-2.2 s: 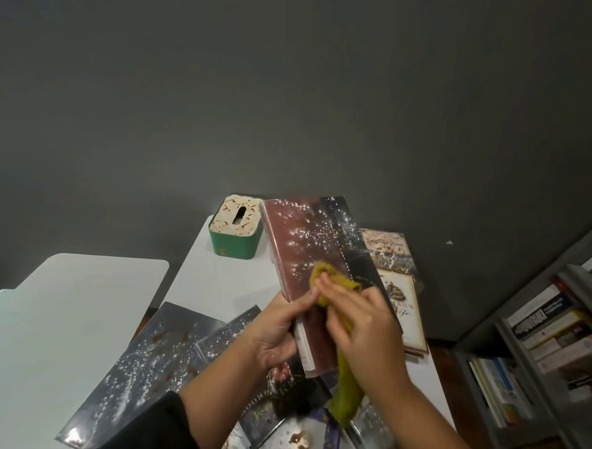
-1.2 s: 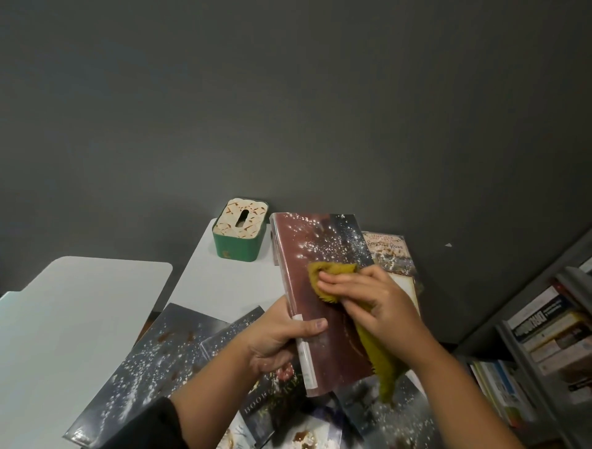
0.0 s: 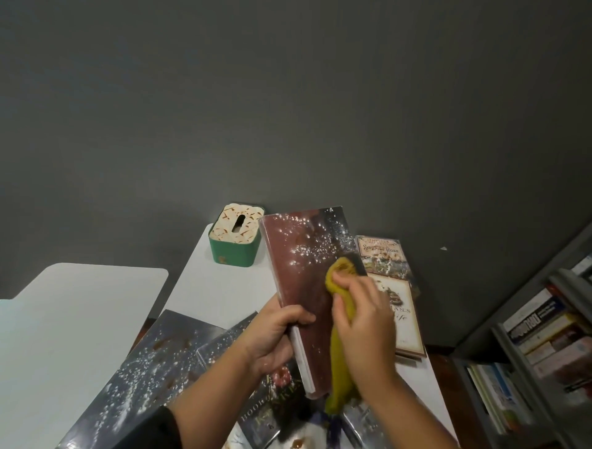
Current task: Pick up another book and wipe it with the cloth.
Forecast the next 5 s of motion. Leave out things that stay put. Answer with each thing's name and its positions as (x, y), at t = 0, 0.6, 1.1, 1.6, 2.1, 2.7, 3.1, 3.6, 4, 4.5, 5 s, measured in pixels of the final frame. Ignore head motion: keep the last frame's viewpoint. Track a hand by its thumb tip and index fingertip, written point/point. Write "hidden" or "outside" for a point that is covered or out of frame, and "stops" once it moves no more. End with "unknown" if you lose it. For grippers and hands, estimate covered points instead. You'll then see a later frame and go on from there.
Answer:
maroon and black book: (322, 292) (324, 300) (327, 305) (332, 314) (325, 304) (331, 304) (331, 306) (332, 289) (331, 278) (327, 280) (329, 284)
yellow cloth: (340, 329) (321, 332) (315, 333) (307, 324) (318, 328) (324, 331) (331, 323) (332, 309) (338, 302) (335, 301) (323, 300)
left hand: (318, 322)/(327, 292) (313, 327)/(324, 306) (320, 332)/(330, 309) (321, 341)/(330, 318) (318, 335)/(325, 306) (322, 336)/(331, 306) (321, 334)/(333, 304) (326, 313)/(335, 289) (323, 302)/(332, 276) stops
right hand: (335, 297)/(332, 277) (311, 311)/(303, 289) (302, 318)/(290, 296) (296, 317)/(278, 299) (306, 306)/(294, 287) (318, 292)/(308, 277) (325, 286)/(318, 271) (326, 272)/(320, 258) (335, 258)/(329, 243) (333, 257)/(326, 242) (315, 272)/(308, 255)

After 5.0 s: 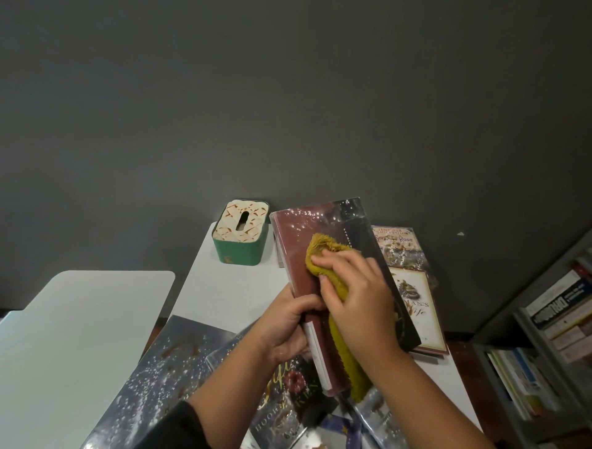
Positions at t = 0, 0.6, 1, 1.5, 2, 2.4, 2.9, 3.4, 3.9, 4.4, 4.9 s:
maroon and black book: (340, 287) (346, 280) (342, 291) (340, 302) (337, 308) (335, 315) (338, 310) (350, 311) (354, 314) (332, 312) (327, 323)
yellow cloth: (335, 305) (341, 308) (341, 312) (337, 320) (332, 323) (328, 306) (327, 302) (356, 305) (312, 287) (342, 305) (305, 302)
left hand: (333, 308)/(341, 279) (335, 298)/(344, 273) (333, 306)/(341, 281) (327, 313)/(335, 283) (324, 320)/(336, 286) (321, 331)/(331, 296) (324, 327)/(335, 292) (342, 327)/(347, 294) (340, 326)/(346, 298) (322, 330)/(331, 296) (312, 343)/(324, 308)
right hand: (324, 275)/(315, 256) (331, 268)/(323, 249) (334, 265)/(328, 248) (327, 280)/(321, 263) (324, 275)/(316, 260) (320, 246)/(312, 231) (318, 249)/(311, 233) (347, 249)/(341, 236) (300, 272)/(287, 256) (336, 252)/(329, 237) (296, 274)/(288, 256)

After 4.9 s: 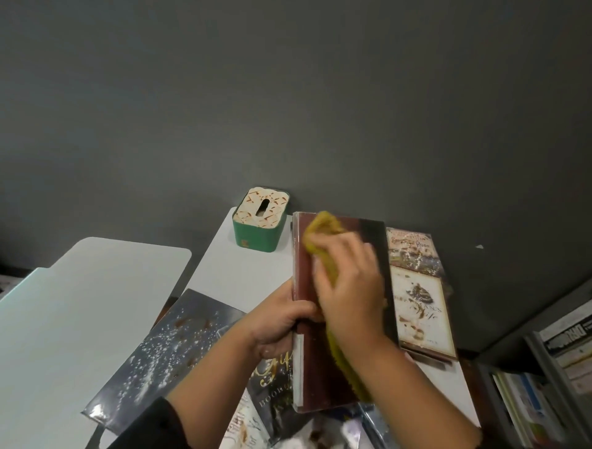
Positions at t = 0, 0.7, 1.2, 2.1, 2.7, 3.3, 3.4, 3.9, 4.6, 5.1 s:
maroon and black book: (344, 305) (336, 295) (322, 258) (311, 227) (319, 255) (315, 255) (309, 251) (323, 233) (345, 245) (357, 248)
yellow cloth: (326, 282) (359, 287) (338, 286) (305, 253) (322, 272) (312, 281) (316, 282) (351, 291) (411, 265) (346, 258)
left hand: (328, 323)/(342, 292) (324, 290)/(334, 274) (299, 228)/(317, 234) (287, 209)/(304, 212) (301, 229)/(317, 233) (284, 220)/(311, 239) (277, 218)/(305, 235) (280, 204)/(308, 213) (294, 239)/(306, 241) (309, 248)/(316, 230)
right hand: (319, 254)/(313, 237) (360, 224)/(356, 213) (339, 248)/(336, 239) (292, 267)/(291, 252) (318, 237)/(314, 227) (283, 289)/(292, 258) (280, 337)/(294, 272) (351, 278)/(353, 234) (415, 223)/(428, 202) (342, 238)/(333, 202)

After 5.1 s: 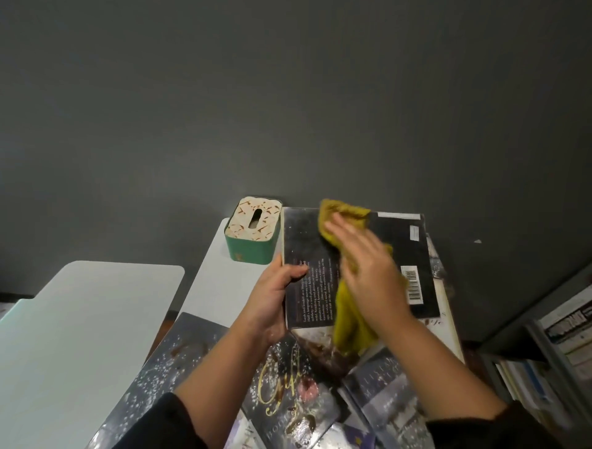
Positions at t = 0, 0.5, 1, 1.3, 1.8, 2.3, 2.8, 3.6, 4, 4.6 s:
maroon and black book: (359, 267) (358, 272) (341, 252) (335, 245) (333, 250) (340, 265) (341, 276) (352, 259) (368, 283) (381, 288)
yellow cloth: (348, 278) (334, 283) (316, 301) (386, 270) (358, 275) (306, 282) (317, 286) (373, 309) (427, 341) (439, 361)
left hand: (308, 269)/(314, 249) (311, 264)/(320, 248) (289, 238)/(307, 238) (281, 235)/(295, 233) (278, 239)/(294, 233) (284, 249)/(300, 238) (300, 259)/(312, 247) (318, 273)/(326, 245) (312, 293)/(326, 279) (305, 273)/(311, 262)
right hand: (342, 256)/(329, 219) (324, 270)/(308, 233) (311, 307)/(293, 264) (385, 264)/(388, 229) (356, 255)/(353, 216) (294, 262)/(284, 223) (311, 257)/(309, 220) (409, 254)/(378, 265) (425, 270)/(400, 277) (434, 294)/(417, 299)

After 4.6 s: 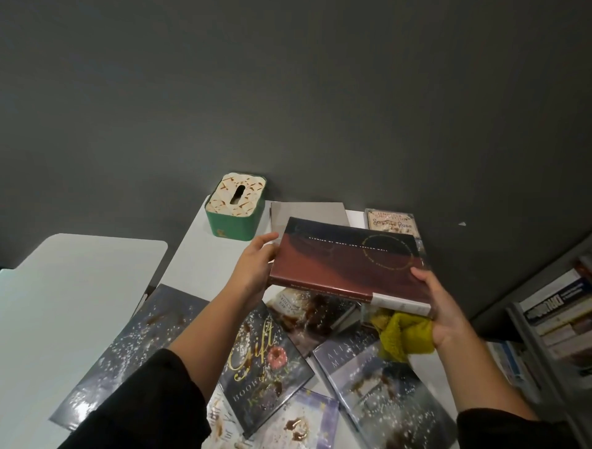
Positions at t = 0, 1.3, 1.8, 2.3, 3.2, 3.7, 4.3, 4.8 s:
maroon and black book: (352, 263) (320, 228) (308, 225) (301, 210) (346, 185) (356, 182) (351, 184) (305, 192)
yellow cloth: (403, 333) (319, 240) (315, 242) (380, 282) (415, 263) (430, 264) (427, 265) (367, 249)
grey hardcover book: (308, 215) (308, 215) (308, 215) (308, 215) (308, 215) (310, 213) (310, 166) (294, 152)
left hand: (276, 246)/(284, 236) (298, 259)/(303, 231) (278, 231)/(289, 224) (275, 222)/(284, 225) (285, 238)/(270, 241) (294, 226)/(290, 235) (282, 174)/(283, 176) (260, 157)/(263, 159)
right hand: (402, 269)/(388, 275) (299, 250)/(292, 220) (300, 257)/(294, 224) (365, 246)/(361, 246) (416, 225)/(419, 223) (438, 221)/(444, 230) (429, 221)/(435, 228) (359, 221)/(361, 221)

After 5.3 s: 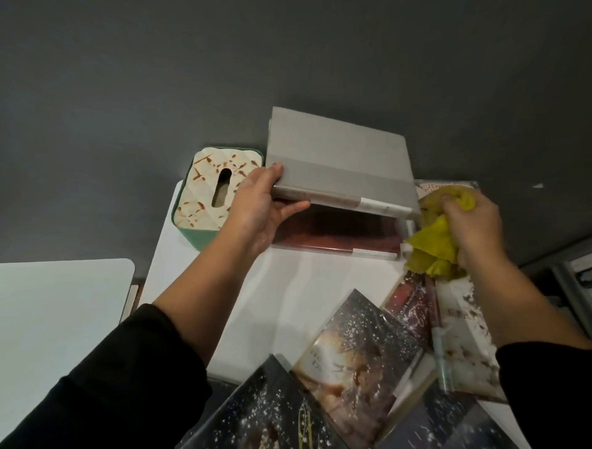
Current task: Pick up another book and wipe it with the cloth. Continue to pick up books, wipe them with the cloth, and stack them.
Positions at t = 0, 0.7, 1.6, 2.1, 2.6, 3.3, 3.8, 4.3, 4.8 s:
maroon and black book: (338, 230) (338, 230) (336, 249) (335, 253) stops
yellow cloth: (437, 237) (403, 265) (395, 277) (393, 279) (432, 281) outside (540, 421) (575, 436) outside
grey hardcover book: (340, 163) (336, 209) (337, 212) (337, 215) stops
cream book with red spine: (468, 338) (468, 338) (468, 338) (468, 338) (468, 338) (468, 338) (487, 334) (505, 351) (488, 352)
left hand: (278, 165)/(286, 167) (293, 215)/(282, 210) (308, 240)/(285, 220) (304, 246)/(284, 228) (330, 268)/(292, 237) (448, 358)/(418, 334) (448, 354)/(450, 355) (474, 368)/(465, 361) (449, 397)/(445, 386)
right hand: (440, 194)/(442, 189) (384, 226)/(399, 210) (378, 245)/(400, 217) (378, 247)/(400, 221) (426, 239)/(446, 210) (583, 362)/outside (524, 384)/(536, 343) (576, 389)/(590, 354) (564, 411)/(556, 378)

